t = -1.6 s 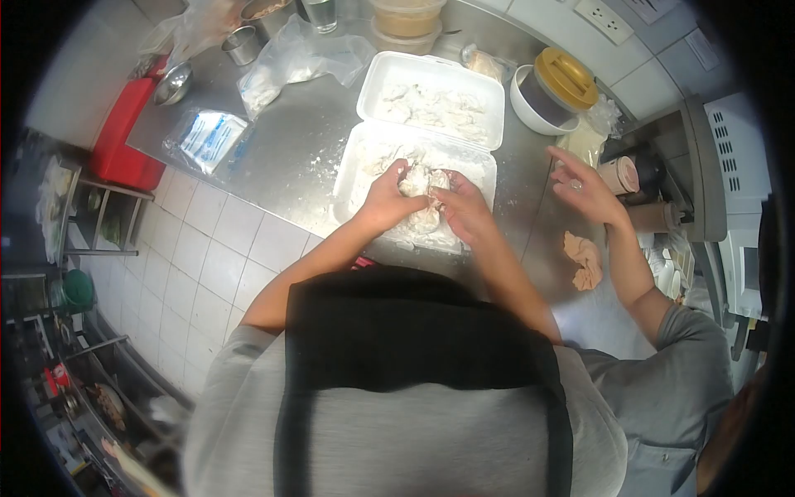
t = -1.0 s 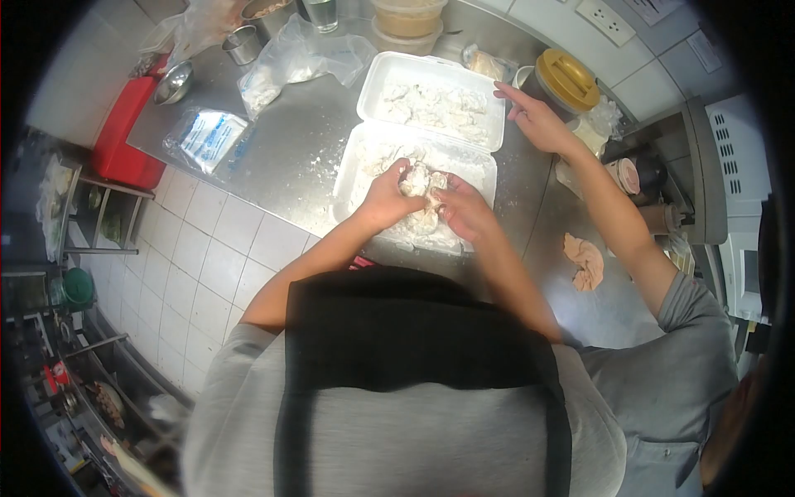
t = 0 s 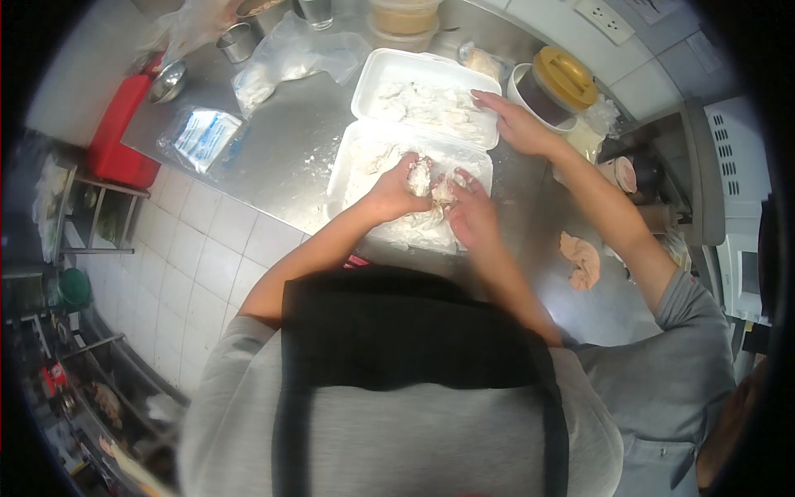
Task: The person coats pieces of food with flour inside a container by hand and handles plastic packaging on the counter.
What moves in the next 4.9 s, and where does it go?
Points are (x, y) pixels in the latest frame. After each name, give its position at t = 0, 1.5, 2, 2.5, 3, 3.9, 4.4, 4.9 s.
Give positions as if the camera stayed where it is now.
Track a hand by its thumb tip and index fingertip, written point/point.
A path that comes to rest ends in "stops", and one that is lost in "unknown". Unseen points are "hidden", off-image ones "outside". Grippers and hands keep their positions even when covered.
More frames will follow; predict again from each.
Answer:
small flour-coated food piece: (445, 189) (405, 56) (389, 68) stops
clump of flour-coated food pieces: (419, 184) (417, 189) (414, 191) (418, 192) (424, 191) (423, 193) (426, 193) (417, 204)
left hand: (429, 205)/(417, 158) (411, 205)/(412, 171) (376, 196)/(369, 184) (416, 209)/(398, 188) (424, 213)/(409, 179) (422, 202)/(418, 178) (413, 179)/(404, 162) (417, 184)/(399, 169)
right hand: (450, 183)/(455, 169) (400, 64)/(401, 44) (456, 105)/(451, 102) (425, 196)/(439, 187) (426, 208)/(433, 191) (426, 211)/(427, 181) (440, 209)/(434, 185) (426, 216)/(427, 185)

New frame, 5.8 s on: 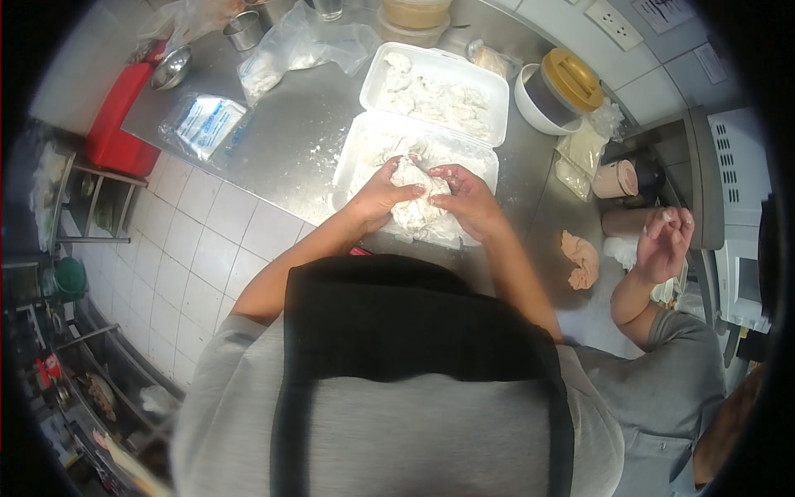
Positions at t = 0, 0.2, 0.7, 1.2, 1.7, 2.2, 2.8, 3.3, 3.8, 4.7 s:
clump of flour-coated food pieces: (417, 194) (418, 191) (441, 188) (455, 196) (441, 177) (428, 183) (432, 174) (428, 176) (430, 179) (431, 191)
left hand: (419, 189)/(413, 160) (424, 183)/(409, 155) (435, 214)/(425, 171) (452, 206)/(434, 175) (435, 169)/(431, 154) (427, 174)/(422, 159) (440, 193)/(425, 153) (435, 178)/(425, 151) (429, 174)/(420, 149) (424, 188)/(425, 164)
right hand: (435, 202)/(432, 175) (438, 198)/(433, 169) (454, 174)/(438, 158) (465, 227)/(476, 198) (467, 176)/(457, 169) (451, 168)/(441, 164) (446, 172)/(440, 170) (446, 170)/(437, 167) (448, 173)/(437, 169) (453, 184)/(441, 178)

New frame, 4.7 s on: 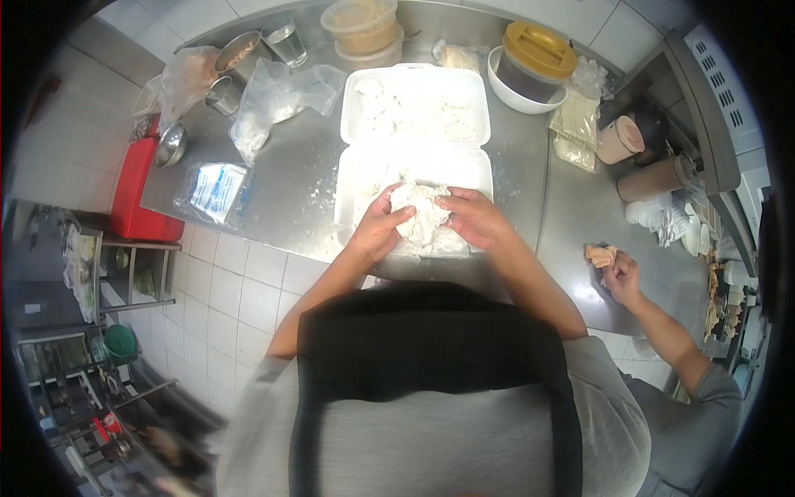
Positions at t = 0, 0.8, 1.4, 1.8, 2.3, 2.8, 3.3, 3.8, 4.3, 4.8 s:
clump of flour-coated food pieces: (421, 210) (439, 198) (439, 198) (439, 198) (439, 201) (449, 195) (432, 176) (426, 188) (430, 199) (429, 193)
left hand: (413, 209)/(412, 184) (367, 236)/(360, 213) (369, 234)/(375, 216) (387, 236)/(386, 210) (425, 202)/(434, 180) (432, 209)/(433, 177) (428, 191)/(421, 177) (426, 189)/(410, 165) (426, 179)/(415, 170) (407, 171)/(419, 168)
right hand: (439, 198)/(429, 194) (457, 195)/(455, 171) (410, 224)/(402, 203) (413, 236)/(406, 209) (449, 201)/(448, 186) (461, 198)/(475, 178) (435, 182)/(450, 170) (449, 173)/(447, 167) (444, 173)/(433, 176) (439, 176)/(451, 162)

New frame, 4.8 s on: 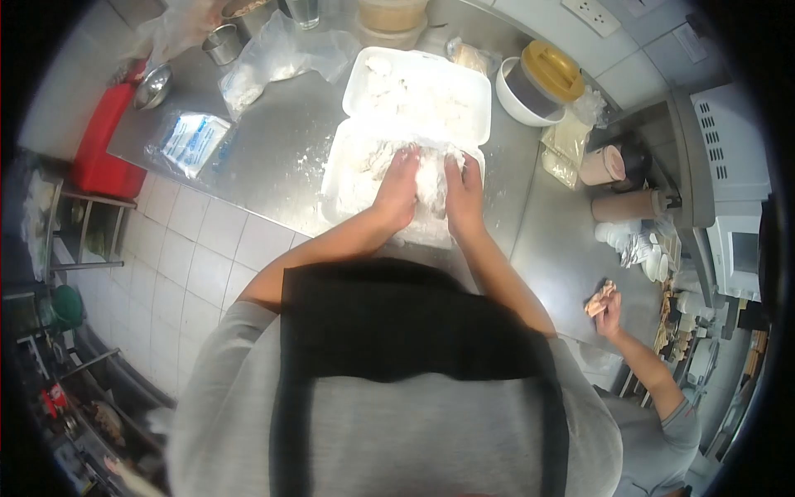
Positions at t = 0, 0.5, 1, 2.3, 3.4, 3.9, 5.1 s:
clump of flour-coated food pieces: (430, 178) (434, 168) (424, 179) (432, 175) (390, 175) (401, 197) (369, 169)
left hand: (415, 152)/(422, 152) (442, 181)/(434, 147) (421, 159)/(419, 155) (385, 177)/(388, 150) (362, 182)/(371, 149) (384, 226)/(383, 197) (352, 172)/(355, 148)
right hand: (444, 163)/(455, 152) (458, 160)/(452, 153) (435, 160)/(443, 152) (419, 203)/(409, 182) (422, 168)/(406, 152) (425, 215)/(423, 188) (381, 173)/(371, 140)

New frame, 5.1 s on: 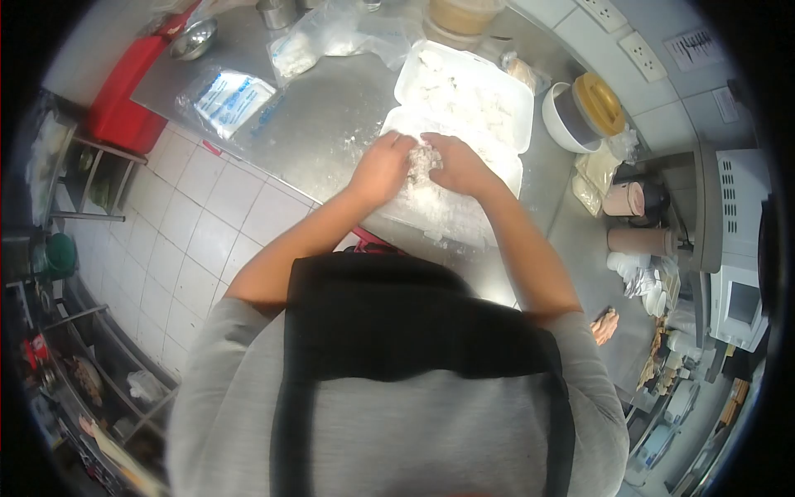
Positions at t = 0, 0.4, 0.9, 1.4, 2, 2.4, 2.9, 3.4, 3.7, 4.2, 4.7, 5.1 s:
clump of flour-coated food pieces: (422, 163) (408, 159) (416, 153) (434, 156) (441, 162) (431, 171) (436, 170) (444, 169) (440, 173) (432, 172) (441, 171) (438, 173)
left hand: (405, 162)/(414, 139) (407, 176)/(396, 165) (418, 154)/(400, 152) (440, 175)/(430, 140) (432, 178)/(437, 140) (437, 163)/(430, 147) (435, 182)/(436, 147) (444, 179)/(446, 144) (440, 168)/(441, 147) (430, 158)/(437, 144) (444, 167)/(445, 147) (431, 148)/(442, 145)
right hand: (433, 169)/(429, 135) (422, 171)/(420, 141) (432, 169)/(417, 132) (441, 166)/(438, 148) (448, 164)/(450, 147) (446, 160)/(434, 157) (443, 163)/(452, 150) (459, 163)/(453, 150) (457, 158)/(454, 149) (450, 161)/(445, 151) (462, 154)/(454, 148) (442, 164)/(453, 149)

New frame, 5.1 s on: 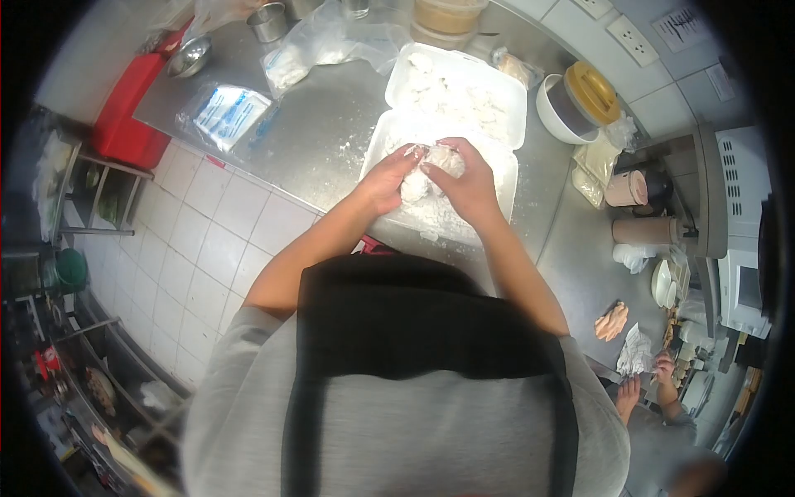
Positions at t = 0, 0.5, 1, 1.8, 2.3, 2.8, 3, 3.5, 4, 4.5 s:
clump of flour-coated food pieces: (430, 173) (437, 175) (441, 169) (427, 175) (421, 171) (398, 158) (392, 149) (421, 164) (424, 174) (424, 176)
left hand: (420, 149)/(432, 145) (422, 142)/(435, 147) (439, 168)/(440, 149) (420, 161)/(420, 146) (422, 163)/(420, 148) (390, 149)/(397, 138) (383, 144)/(384, 130) (420, 160)/(416, 144) (426, 164)/(420, 155) (426, 173)/(424, 160)
right hand: (432, 164)/(443, 148) (446, 155)/(446, 147) (451, 161)/(449, 151) (433, 167)/(436, 154) (428, 172)/(434, 158) (434, 150)/(439, 131) (418, 142)/(417, 117) (432, 175)/(430, 153) (432, 181)/(432, 163) (433, 182)/(429, 166)

